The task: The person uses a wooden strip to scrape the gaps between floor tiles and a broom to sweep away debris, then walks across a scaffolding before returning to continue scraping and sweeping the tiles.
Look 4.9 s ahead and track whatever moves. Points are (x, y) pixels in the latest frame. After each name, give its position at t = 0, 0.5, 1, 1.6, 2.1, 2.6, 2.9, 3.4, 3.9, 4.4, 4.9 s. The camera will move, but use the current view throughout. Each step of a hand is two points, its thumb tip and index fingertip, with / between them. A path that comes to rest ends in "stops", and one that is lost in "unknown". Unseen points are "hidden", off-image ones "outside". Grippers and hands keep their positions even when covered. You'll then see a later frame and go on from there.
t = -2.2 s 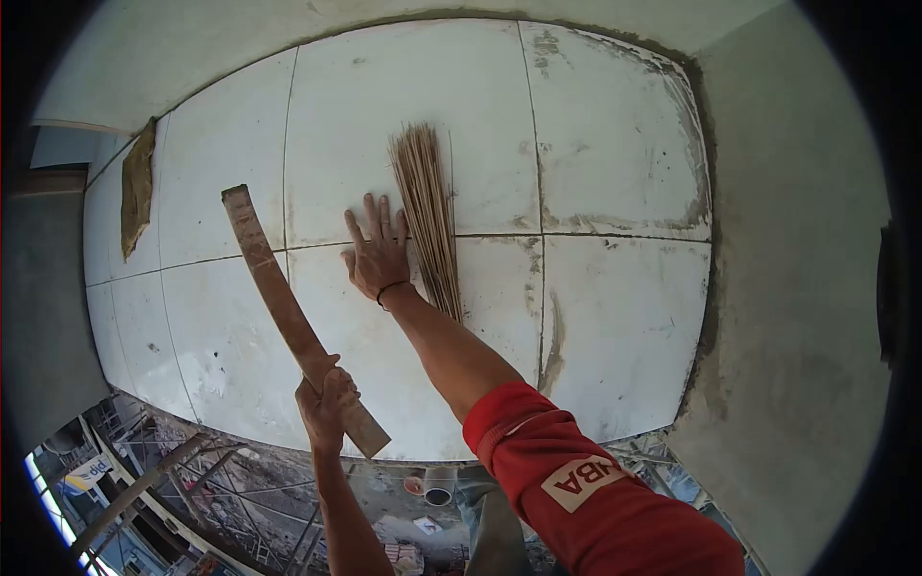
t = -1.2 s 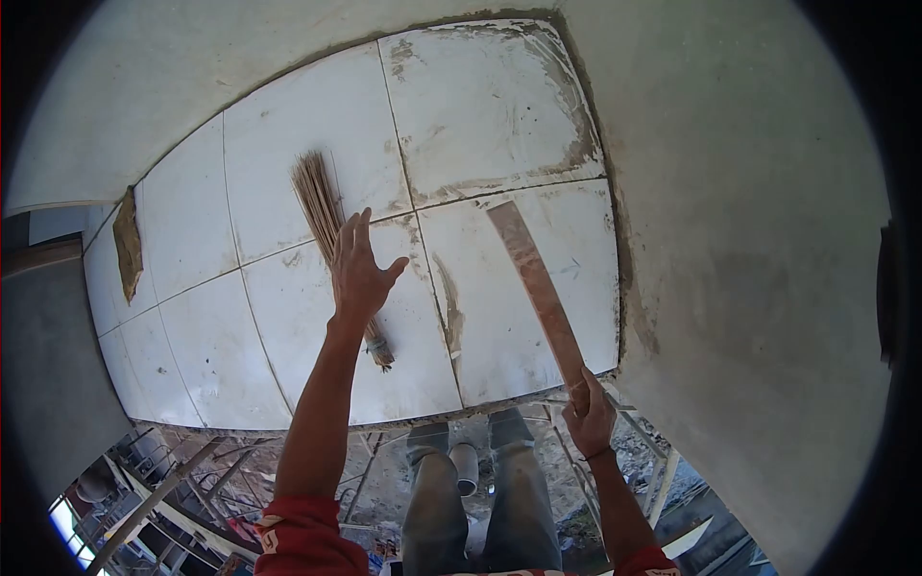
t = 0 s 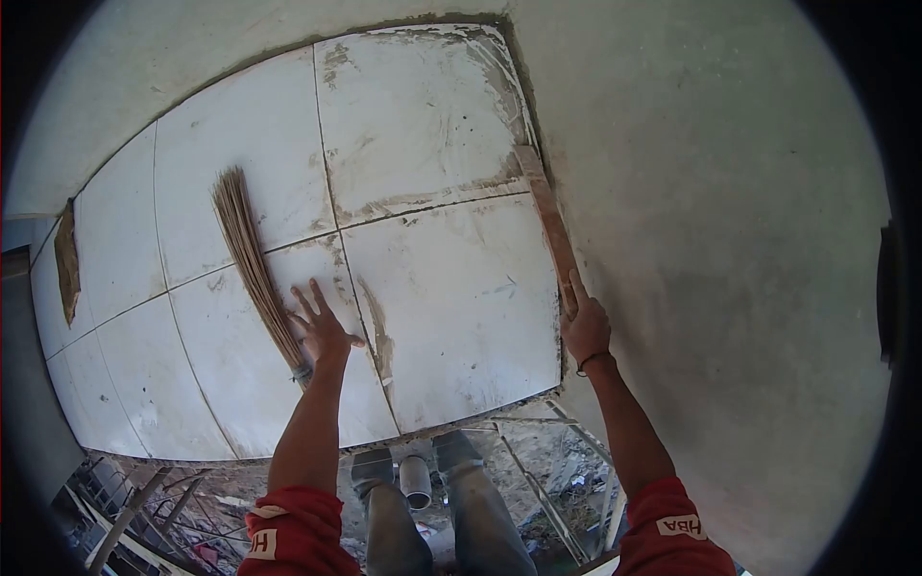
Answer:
long flat wooden strip: (556, 238) (534, 147) (514, 93) (517, 95) (532, 116) (538, 100) (534, 111) (515, 95) (503, 82) (505, 85) (503, 120)
left hand: (363, 345)/(310, 279) (359, 344)/(311, 278) (361, 344)/(310, 279) (361, 342)/(309, 279) (358, 350)/(319, 286) (347, 393)/(332, 374) (366, 495)/(355, 486) (358, 505)/(349, 496) (361, 507)/(354, 498) (362, 513)/(354, 505) (323, 418)/(291, 408)
right hand: (564, 313)/(574, 267) (548, 200)/(552, 161) (530, 148)/(532, 114) (541, 157)/(540, 120) (549, 189)/(556, 149) (551, 171)/(555, 140) (552, 181)/(558, 142) (526, 155)/(534, 119) (502, 134)/(516, 105) (508, 139)/(520, 109) (513, 183)/(519, 140)

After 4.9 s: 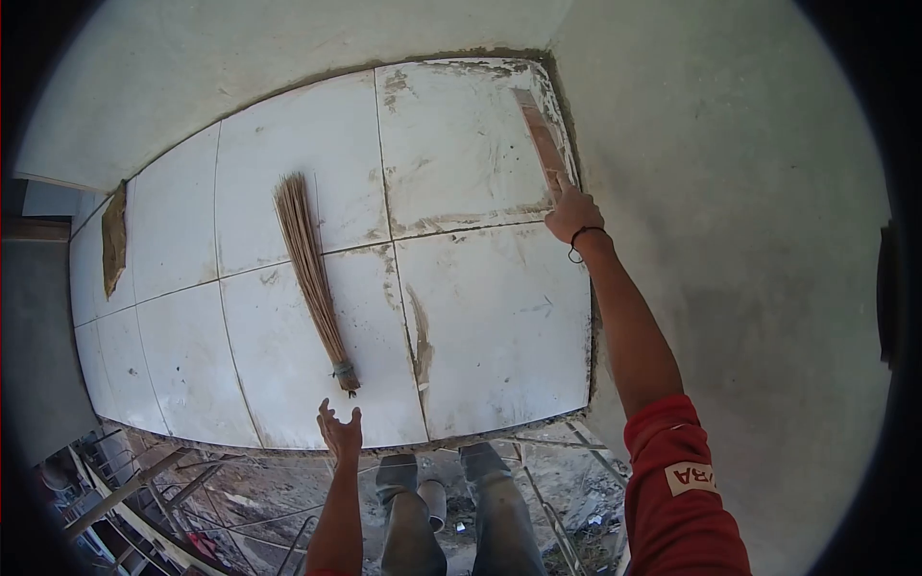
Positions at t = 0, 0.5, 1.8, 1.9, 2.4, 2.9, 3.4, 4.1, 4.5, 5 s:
long flat wooden strip: (546, 150) (527, 130) (409, 171) (401, 151) (390, 127) (417, 119) (423, 114) (492, 143) (423, 151) (429, 175)
stick broom: (313, 282) (302, 286) (299, 299) stops
left hand: (357, 413)/(327, 401) (332, 362)/(309, 357) (345, 373)/(311, 376) stops
right hand: (553, 207)/(559, 168) (539, 198)/(546, 159) (432, 237)/(437, 192) (424, 226)/(432, 182) (407, 186)/(420, 154) (425, 171)/(444, 142) (424, 168)/(443, 140) (471, 191)/(494, 168) (442, 209)/(451, 185) (430, 242)/(447, 206)

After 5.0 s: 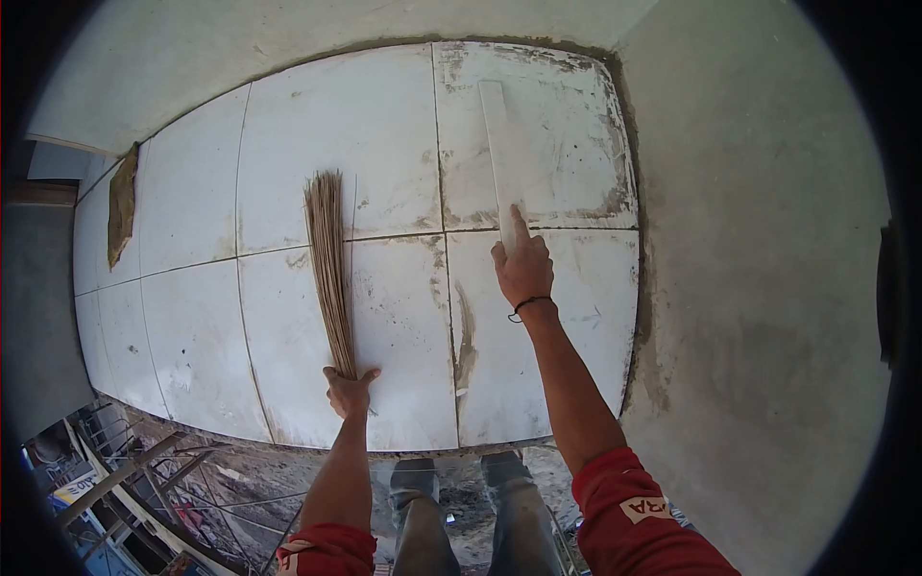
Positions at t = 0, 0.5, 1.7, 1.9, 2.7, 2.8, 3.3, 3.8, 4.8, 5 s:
long flat wooden strip: (503, 166) (499, 91) (452, 215) (448, 187) (505, 350) (551, 345) (493, 353) (507, 445) (487, 435) (492, 460)
right hand: (498, 241)/(518, 203) (509, 154)/(521, 114) (465, 325)/(475, 272) (461, 295)/(471, 241) (493, 446)/(514, 406) (527, 437)/(551, 399) (496, 458)/(509, 411) (523, 527)/(531, 494) (493, 526)/(505, 494) (506, 541)/(516, 510)

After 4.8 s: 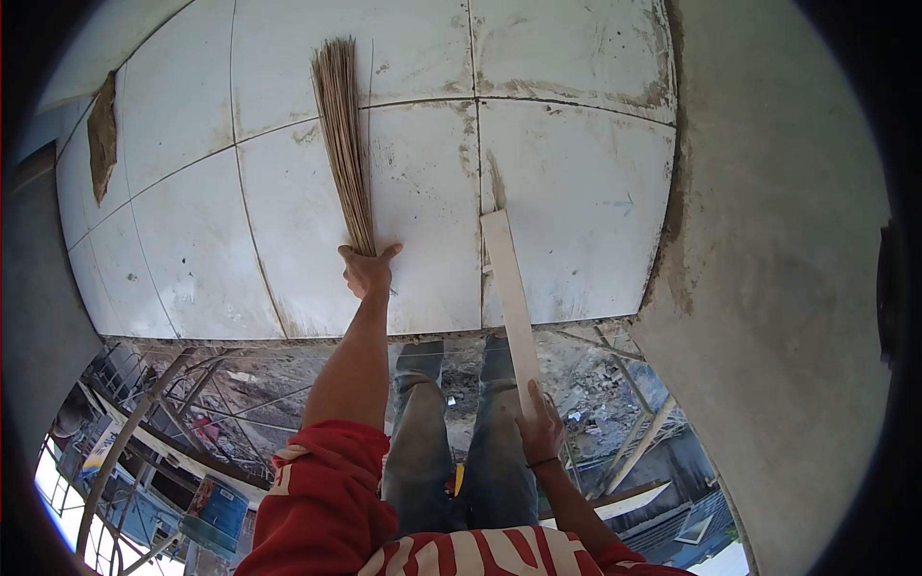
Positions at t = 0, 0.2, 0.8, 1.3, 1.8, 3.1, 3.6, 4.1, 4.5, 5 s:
long flat wooden strip: (516, 317) (519, 345) (524, 331) (526, 336) (508, 301) (522, 173) (502, 192) (516, 192) (519, 171) (659, 211)
right hand: (519, 416)/(534, 382) (529, 433)/(542, 400) (532, 427)/(545, 394) (531, 425)/(545, 392) (510, 394)/(524, 355) (589, 248)/(571, 204) (508, 290)/(523, 247) (515, 288)/(536, 243) (519, 279)/(544, 234) (646, 307)/(672, 269)

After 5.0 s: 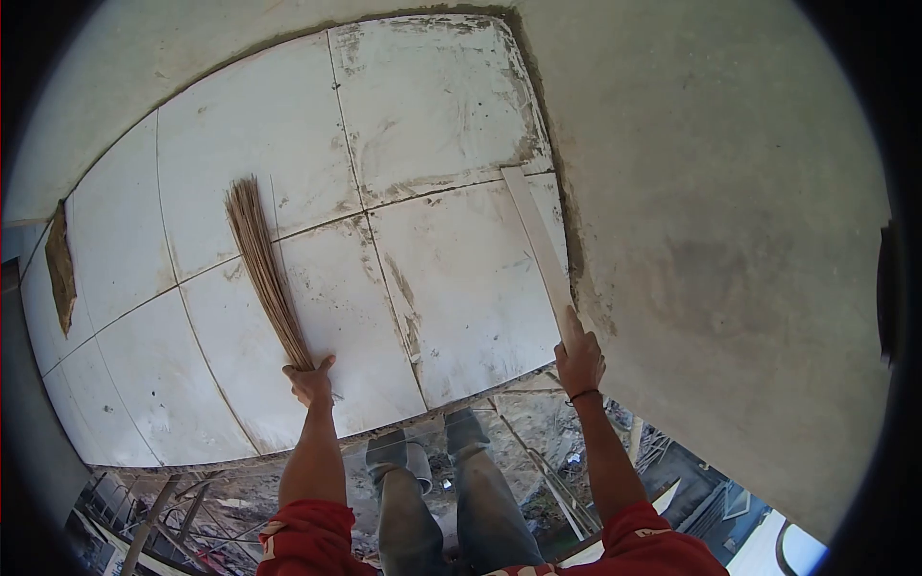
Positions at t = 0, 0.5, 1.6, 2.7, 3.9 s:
long flat wooden strip: (546, 259) (567, 240) (551, 86) (533, 83) (506, 128)
stick broom: (267, 282) (269, 273) (306, 235) (304, 220) (304, 214)
left hand: (333, 360)/(292, 367) (336, 351)/(298, 355) (376, 293)/(328, 306) (375, 298)/(328, 300) (379, 295)/(332, 298)
right hand: (562, 347)/(573, 306) (583, 325)/(593, 281) (567, 145)/(566, 111) (543, 146)/(548, 126) (518, 211)/(521, 172)

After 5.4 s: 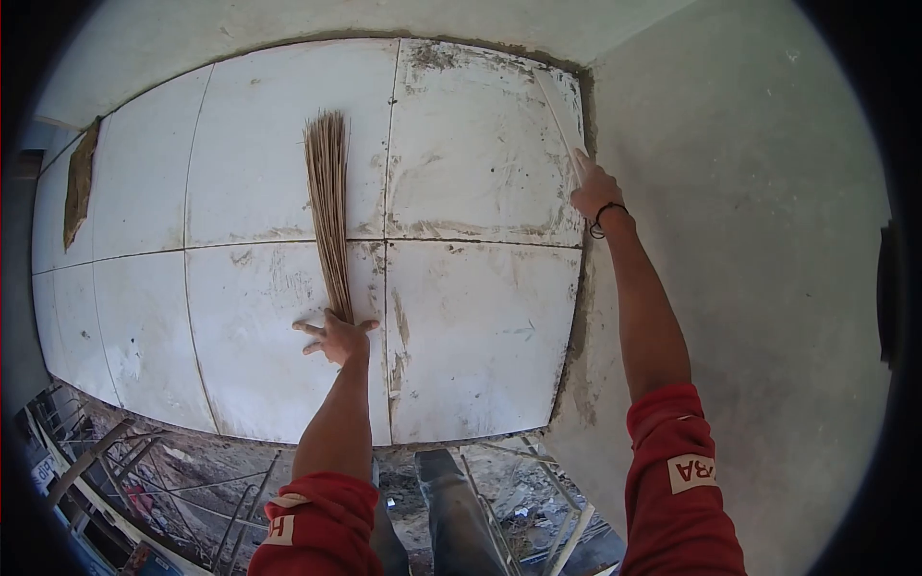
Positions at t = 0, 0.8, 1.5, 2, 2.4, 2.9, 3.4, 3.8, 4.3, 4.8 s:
long flat wooden strip: (566, 122) (539, 110) (515, 122) (485, 105) (465, 104) (483, 123) (505, 105) (506, 109) (534, 170) (564, 314)
right hand: (576, 198)/(578, 154) (543, 187)/(550, 142) (519, 198)/(527, 148) (494, 190)/(501, 138) (472, 189)/(482, 136) (482, 192)/(498, 144) (504, 177)/(521, 133) (507, 181)/(523, 135) (534, 257)/(546, 205) (557, 394)/(575, 356)

